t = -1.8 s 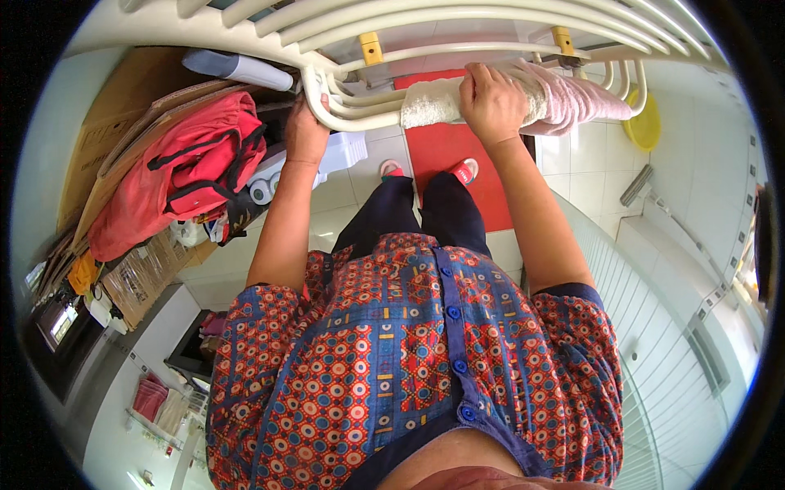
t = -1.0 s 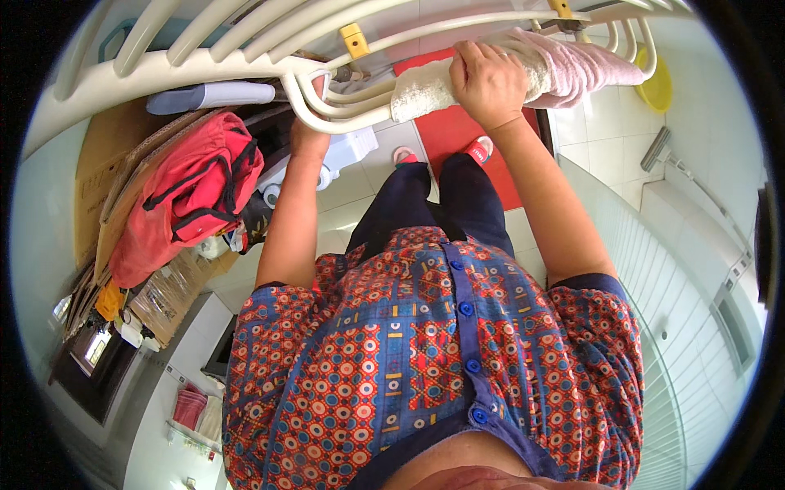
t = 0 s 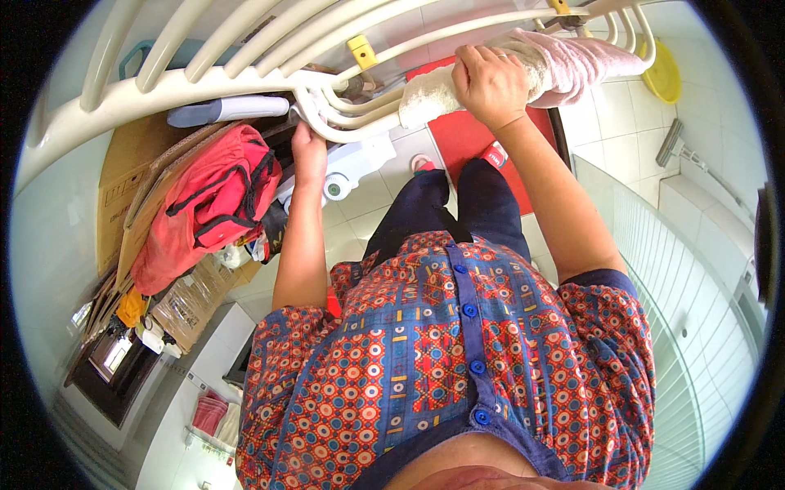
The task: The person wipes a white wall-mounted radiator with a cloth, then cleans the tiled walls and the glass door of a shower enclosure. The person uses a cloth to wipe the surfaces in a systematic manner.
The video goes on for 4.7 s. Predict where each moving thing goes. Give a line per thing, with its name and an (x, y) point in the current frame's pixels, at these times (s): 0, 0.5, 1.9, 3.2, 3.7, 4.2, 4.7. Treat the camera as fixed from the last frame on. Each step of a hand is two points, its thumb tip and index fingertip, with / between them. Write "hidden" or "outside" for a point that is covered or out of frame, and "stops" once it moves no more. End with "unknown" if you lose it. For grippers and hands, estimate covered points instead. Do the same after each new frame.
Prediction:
white cleaning cloth: (296, 115) (302, 109) (312, 98) (325, 141) (75, 125) (309, 47) (192, 109)
left hand: (322, 118)/(320, 107) (333, 111)/(327, 102) (325, 106)/(326, 103) (282, 149)/(280, 136) (228, 91)/(210, 83) (237, 105)/(217, 102) (234, 77)/(215, 78)
right hand: (461, 60)/(465, 60) (465, 57)/(470, 61) (472, 52)/(476, 56) (336, 146)/(330, 118) unknown

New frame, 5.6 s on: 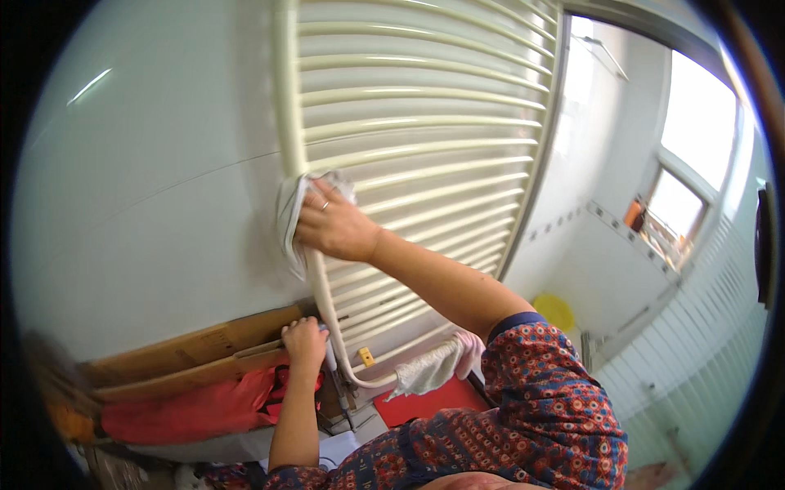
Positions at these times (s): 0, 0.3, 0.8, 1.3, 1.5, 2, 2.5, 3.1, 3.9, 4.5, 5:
white cleaning cloth: (300, 214) (351, 267) (540, 329) (579, 335) (581, 322) (601, 269) (593, 257) (597, 268) (583, 156) (600, 123) (630, 139)
left hand: (328, 332)/(316, 328) (317, 332)/(307, 325) (420, 342)/(423, 330) (465, 339)/(463, 326) (457, 343)/(456, 330) (456, 353)/(454, 343) (465, 341)/(460, 338) (511, 287)/(504, 288) (509, 261)/(504, 263) (539, 241)/(534, 242) (551, 242)/(546, 242)
right hand: (310, 237)/(303, 226) (370, 275)/(366, 265) (542, 326)/(540, 315) (585, 332)/(583, 327) (589, 319)/(588, 317) (613, 267)/(613, 266) (606, 252)/(604, 253) (607, 266)/(599, 259) (576, 159)/(581, 155) (592, 125)/(596, 120) (629, 136)/(632, 134)

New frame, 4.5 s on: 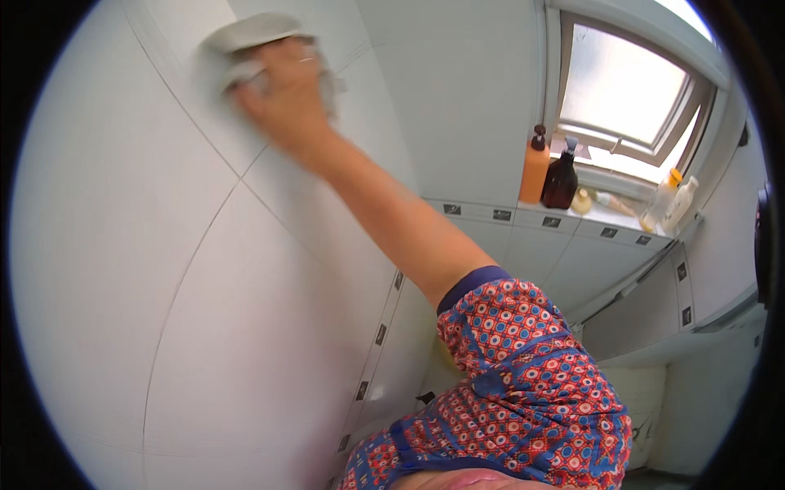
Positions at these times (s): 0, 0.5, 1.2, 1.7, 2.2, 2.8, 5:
white cleaning cloth: (264, 51) outside (426, 60) (453, 196) (491, 102) (470, 172) (356, 297)
left hand: (361, 415)/(357, 414) (385, 380)/(380, 378) (396, 381)/(391, 378) (411, 408)/(406, 405) (406, 428)/(402, 424) (412, 445)/(408, 442) (571, 353)/(572, 353)
right hand: (232, 99)/(241, 60) outside (453, 68)/(432, 54) (455, 197)/(447, 190) (497, 96)/(481, 79) (477, 187)/(456, 176) (360, 290)/(358, 298)

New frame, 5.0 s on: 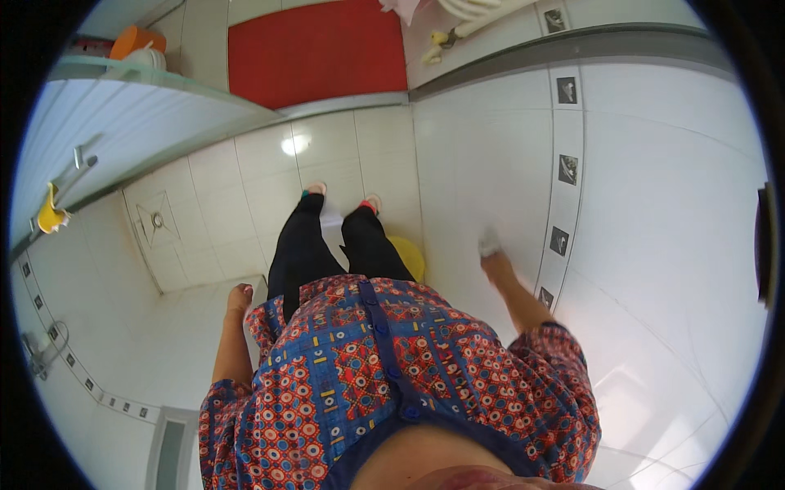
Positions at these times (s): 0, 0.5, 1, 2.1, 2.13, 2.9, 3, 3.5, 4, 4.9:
white cleaning cloth: (489, 243) (461, 228) (464, 119) hidden hidden (463, 310) (441, 274) (376, 256) (331, 288) hidden
left hand: (249, 288)/(248, 287) (267, 320)/(269, 319) (278, 283)/(280, 281) (351, 296)/(356, 296) (349, 296)/(354, 295) (340, 291)/(346, 292) (342, 284)/(347, 284) (337, 250)/(362, 242) (248, 316)/(315, 259) unknown
right hand: (488, 253)/(487, 242) (466, 241)/(464, 232) (458, 154)/(451, 140) (449, 165)/(446, 154) (449, 151)/(446, 140) (457, 309)/(453, 303) (443, 271)/(437, 262) (409, 215)/(385, 203) (394, 216)/(356, 201) unknown

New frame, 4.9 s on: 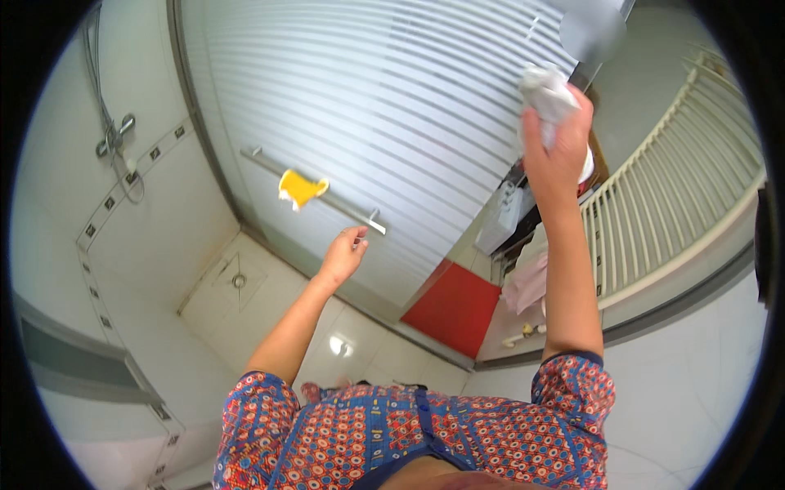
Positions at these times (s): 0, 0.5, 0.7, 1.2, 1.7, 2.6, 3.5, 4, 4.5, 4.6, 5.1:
white cleaning cloth: (548, 98) (433, 63) outside outside outside outside outside outside outside (232, 19) outside
striped glass sliding shower door: (380, 122) (357, 83) (385, 82) (382, 72) (359, 62) (343, 60) (344, 53) (300, 129) stops
left hand: (367, 244)/(366, 230) (363, 225)/(356, 216) (371, 226)/(364, 219) (364, 229)/(356, 221) (363, 231)/(358, 222) (296, 185)/(291, 184) (292, 188)/(291, 185) (270, 178)/(279, 173) (268, 177)/(280, 170) (265, 177)/(278, 171) (262, 174)/(274, 170)
right hand: (532, 114)/(550, 90) (449, 73)/(432, 39) unknown

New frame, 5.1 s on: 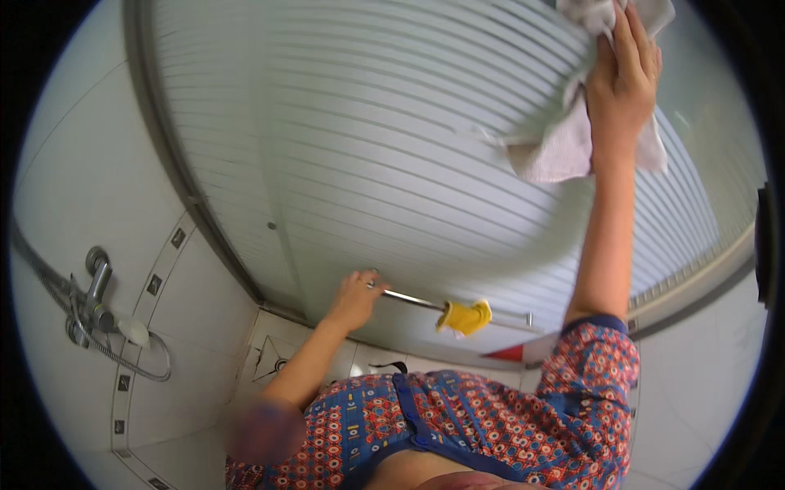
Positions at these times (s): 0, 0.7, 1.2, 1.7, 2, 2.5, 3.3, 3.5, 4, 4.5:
white cleaning cloth: (583, 110) (637, 251) (622, 274) (539, 316) (483, 318) (343, 281) (509, 326) (505, 335) (429, 294) (334, 261)
yellow bath mitt: (465, 317) (465, 317) (465, 317) (465, 317) (424, 305) (278, 290) (413, 303) (411, 304) (370, 297) (370, 297)
left hand: (376, 295)/(391, 287) (349, 285)/(353, 279) (324, 281)/(328, 274) (361, 296)/(363, 282) (401, 303)/(405, 291) (264, 298)/(261, 287) (398, 305)/(400, 288) (399, 311)/(399, 287) (408, 313)/(406, 284) (292, 279)/(286, 266)
right hand: (591, 52)/(593, 16) (650, 219)/(675, 212) (630, 259)/(648, 253) (525, 319)/(522, 300) (485, 325)/(479, 306) (326, 290)/(312, 269) (519, 338)/(507, 319) (526, 341)/(518, 316) (451, 281)/(442, 260) (354, 231)/(340, 222)

